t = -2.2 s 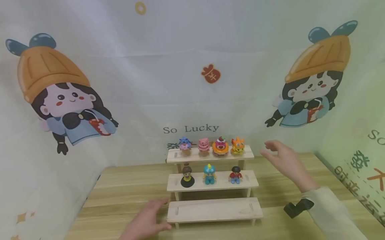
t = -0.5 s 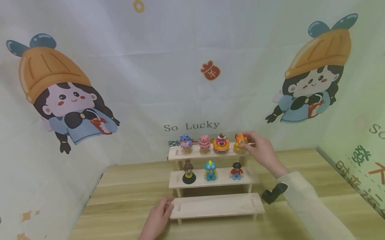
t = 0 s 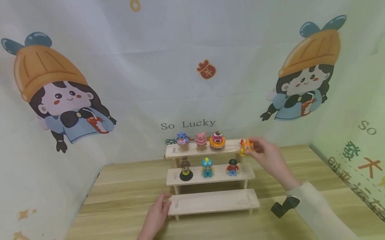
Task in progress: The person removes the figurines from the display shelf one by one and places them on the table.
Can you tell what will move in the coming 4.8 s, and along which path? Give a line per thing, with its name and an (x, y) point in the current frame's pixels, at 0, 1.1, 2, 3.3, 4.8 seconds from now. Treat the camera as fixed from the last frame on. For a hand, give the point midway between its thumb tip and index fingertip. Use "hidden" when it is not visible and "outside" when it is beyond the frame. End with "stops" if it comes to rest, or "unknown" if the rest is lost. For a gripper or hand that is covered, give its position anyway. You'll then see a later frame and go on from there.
orange dragon figurine: (245, 147) (246, 209) (253, 228) stops
right hand: (239, 144) (237, 203) (243, 220) (244, 205) (227, 142)

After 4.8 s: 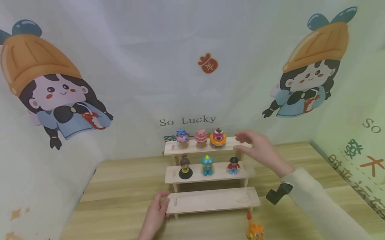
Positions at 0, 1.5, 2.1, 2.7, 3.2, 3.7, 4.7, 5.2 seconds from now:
pink bear figurine with orange ring: (218, 139) (217, 139) (218, 138) (224, 137) (231, 140) (230, 156) (230, 209) (230, 225)
right hand: (228, 140) (210, 130) (211, 130) (217, 128) (223, 131) (222, 146) (221, 195) (219, 211)

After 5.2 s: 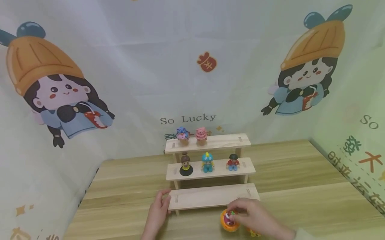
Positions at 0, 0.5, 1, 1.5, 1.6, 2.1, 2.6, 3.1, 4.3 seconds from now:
right hand: (220, 208) (219, 214) (220, 217) (222, 219) (222, 218) (221, 213) (221, 197) (218, 178) (201, 136)

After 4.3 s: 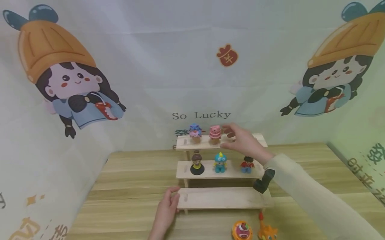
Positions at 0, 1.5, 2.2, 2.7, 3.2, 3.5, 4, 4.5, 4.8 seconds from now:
pink pig ice cream figurine: (215, 134) (217, 136) (219, 159) (219, 185) (214, 213) (213, 225) (212, 235) stops
right hand: (214, 134) (209, 137) (210, 158) (210, 183) (207, 208) (203, 219) (206, 227) (208, 226) (209, 225)

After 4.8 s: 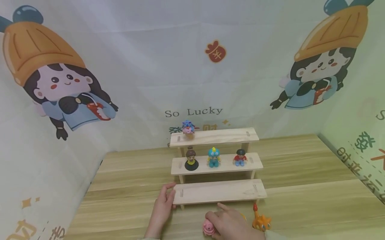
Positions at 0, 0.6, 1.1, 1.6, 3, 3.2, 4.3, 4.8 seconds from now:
right hand: (205, 219) (203, 213) (208, 198) (208, 177) (192, 130) (189, 127) (184, 129) (187, 128)

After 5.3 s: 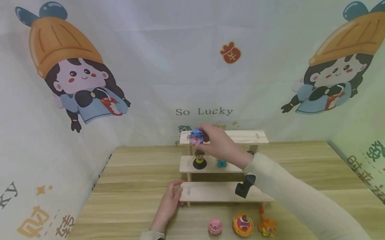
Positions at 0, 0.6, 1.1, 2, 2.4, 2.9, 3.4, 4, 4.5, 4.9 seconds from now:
blue ice cream figurine: (196, 137) (196, 163) (197, 193) (194, 223) (195, 225) stops
right hand: (190, 139) (189, 162) (189, 190) (188, 218) (190, 219) (191, 221) (191, 214) (223, 176) (243, 149) (242, 149)

